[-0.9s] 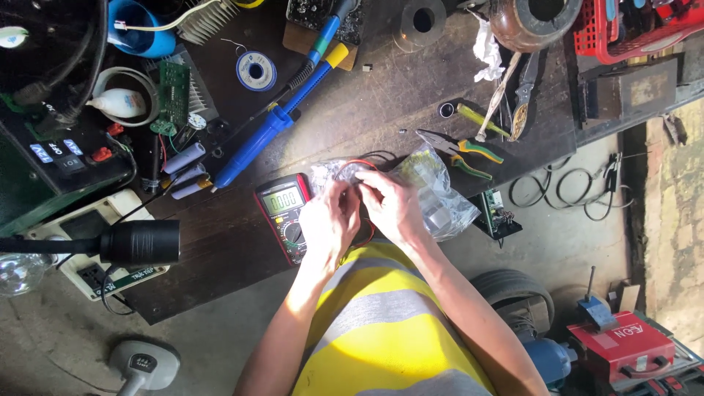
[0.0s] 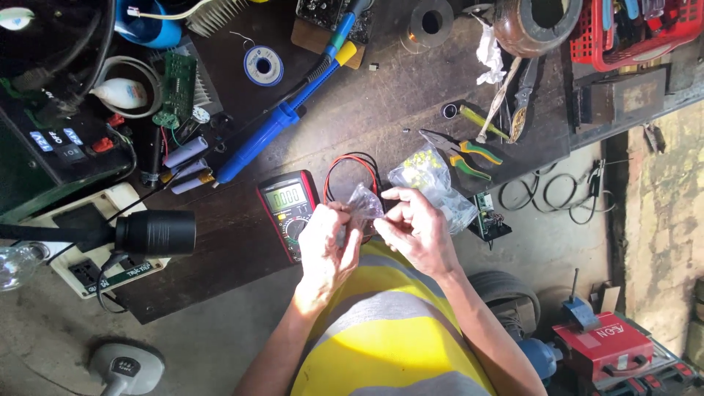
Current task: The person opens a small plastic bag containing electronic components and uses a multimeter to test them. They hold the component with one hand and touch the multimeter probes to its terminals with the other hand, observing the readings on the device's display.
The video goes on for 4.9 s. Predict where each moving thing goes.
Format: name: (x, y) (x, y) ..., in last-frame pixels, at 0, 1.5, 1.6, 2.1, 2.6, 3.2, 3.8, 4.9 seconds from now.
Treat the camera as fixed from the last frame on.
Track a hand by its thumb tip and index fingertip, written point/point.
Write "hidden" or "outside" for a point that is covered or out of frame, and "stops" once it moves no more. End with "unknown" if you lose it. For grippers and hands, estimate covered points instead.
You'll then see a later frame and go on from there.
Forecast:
small clear plastic bag of dark components: (364, 205) (385, 237) (390, 237) (377, 238) (437, 232) hidden hidden hidden
larger clear plastic bag with yellow and white parts: (431, 186) (431, 186) (431, 186) (431, 186) (431, 186) (430, 192) (421, 201) (428, 271)
left hand: (358, 223)/(353, 228) (370, 238)/(366, 215) (374, 241)/(368, 215) (384, 239)/(379, 220) (435, 241)/(440, 247) (464, 236)/(462, 235) (464, 236)/(466, 239) (404, 264)/(400, 262)
right hand: (380, 223)/(382, 200) (405, 227)/(407, 218) (405, 227)/(409, 216) (390, 238)/(379, 223) (439, 246)/(436, 234) (454, 229)/(449, 235) (434, 224)/(431, 226) (430, 318)/(442, 298)

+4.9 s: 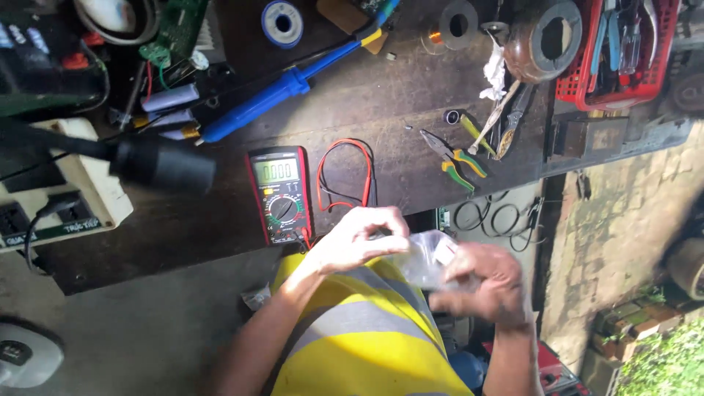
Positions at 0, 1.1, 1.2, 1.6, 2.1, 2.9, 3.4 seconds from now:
larger clear plastic bag with yellow and white parts: (429, 260) (353, 336) (341, 350) (292, 395) outside outside outside
left hand: (410, 249)/(404, 247) (323, 332)/(324, 340) (308, 348)/(311, 357) outside outside outside outside
right hand: (433, 304)/(444, 286) (322, 344)/(314, 342) (311, 355)/(308, 356) (267, 392)/(269, 382) outside outside outside

